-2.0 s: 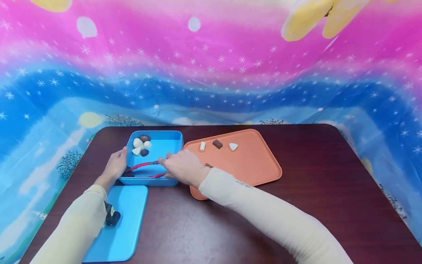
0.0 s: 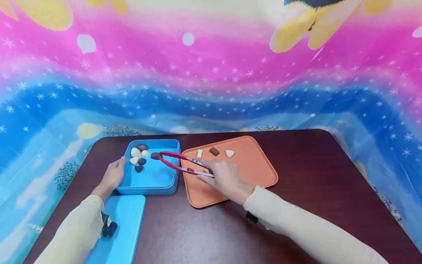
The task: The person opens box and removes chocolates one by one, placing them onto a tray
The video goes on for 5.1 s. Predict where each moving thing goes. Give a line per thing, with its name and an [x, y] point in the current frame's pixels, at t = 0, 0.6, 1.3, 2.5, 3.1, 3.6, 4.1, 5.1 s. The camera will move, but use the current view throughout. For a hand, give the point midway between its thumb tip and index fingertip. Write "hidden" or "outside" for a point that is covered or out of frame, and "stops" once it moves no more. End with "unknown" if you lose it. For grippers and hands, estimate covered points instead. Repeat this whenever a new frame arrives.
red-tipped metal tongs: [185, 164] [213, 165] [243, 170] [256, 173] [242, 170] [220, 169] [206, 167] [183, 163]
oval brown chocolate: [155, 155] [183, 152] [213, 156] [218, 170] stops
right hand: [198, 169] [229, 173] [256, 179] [268, 180] [251, 175] [231, 174] [213, 174] [192, 171]

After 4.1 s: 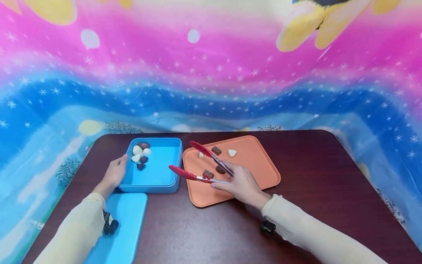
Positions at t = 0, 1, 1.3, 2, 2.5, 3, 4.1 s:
red-tipped metal tongs: [209, 166] [185, 162] [174, 161] [164, 155] [163, 155] [162, 155] [166, 156]
right hand: [215, 173] [195, 170] [184, 166] [173, 159] [173, 162] [172, 164] [176, 161]

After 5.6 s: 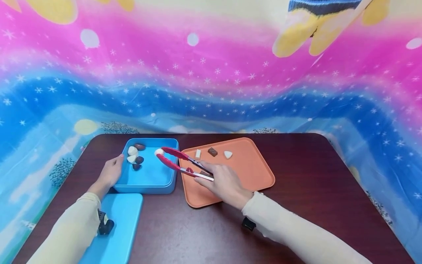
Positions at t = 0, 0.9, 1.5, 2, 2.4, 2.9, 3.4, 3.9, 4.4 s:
red-tipped metal tongs: [187, 164] [211, 173] [221, 188] [222, 194] [224, 187] [223, 179] [215, 174] [201, 168] [185, 164]
round white chocolate: [159, 153] [184, 159] [192, 176] [193, 183] stops
right hand: [198, 171] [224, 180] [233, 194] [233, 201] [233, 193] [233, 184] [224, 178] [209, 178] [192, 169]

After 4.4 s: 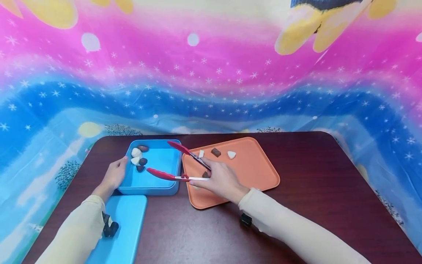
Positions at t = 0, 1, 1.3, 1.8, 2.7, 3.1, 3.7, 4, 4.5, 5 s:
red-tipped metal tongs: [187, 165] [171, 161] [166, 160] [158, 159] [153, 158] [154, 158] [154, 154] [161, 155] [171, 158] [179, 163]
round white chocolate: [136, 153] [136, 153] [136, 153] [136, 153] [136, 153] [136, 151] [134, 144] [140, 145] [147, 147] [153, 151]
right hand: [195, 170] [178, 163] [172, 161] [165, 161] [162, 163] [162, 163] [162, 158] [169, 160] [181, 164] [190, 169]

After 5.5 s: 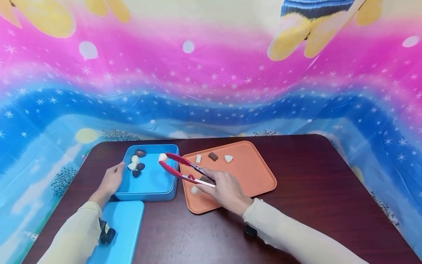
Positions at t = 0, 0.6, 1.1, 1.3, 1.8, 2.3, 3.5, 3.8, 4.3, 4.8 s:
red-tipped metal tongs: [189, 170] [205, 174] [218, 177] [223, 179] [235, 181] [246, 183] [266, 185] [266, 186] [265, 186] [267, 182]
round white chocolate: [163, 158] [178, 160] [191, 162] [196, 163] [207, 164] [219, 165] [238, 167] stops
right hand: [199, 178] [217, 181] [229, 184] [235, 186] [247, 189] [259, 192] [278, 193] [277, 192] [276, 193] [276, 187]

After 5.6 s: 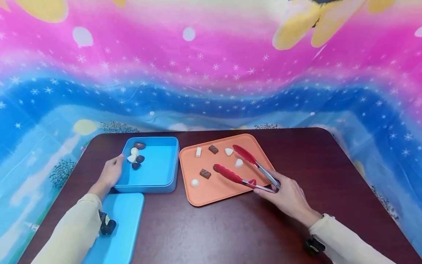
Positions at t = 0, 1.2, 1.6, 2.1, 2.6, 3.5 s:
red-tipped metal tongs: [254, 173] [213, 172] [200, 169] [186, 165] [172, 162] [158, 157]
right hand: [262, 183] [220, 178] [208, 174] [194, 171] [181, 168] [169, 162]

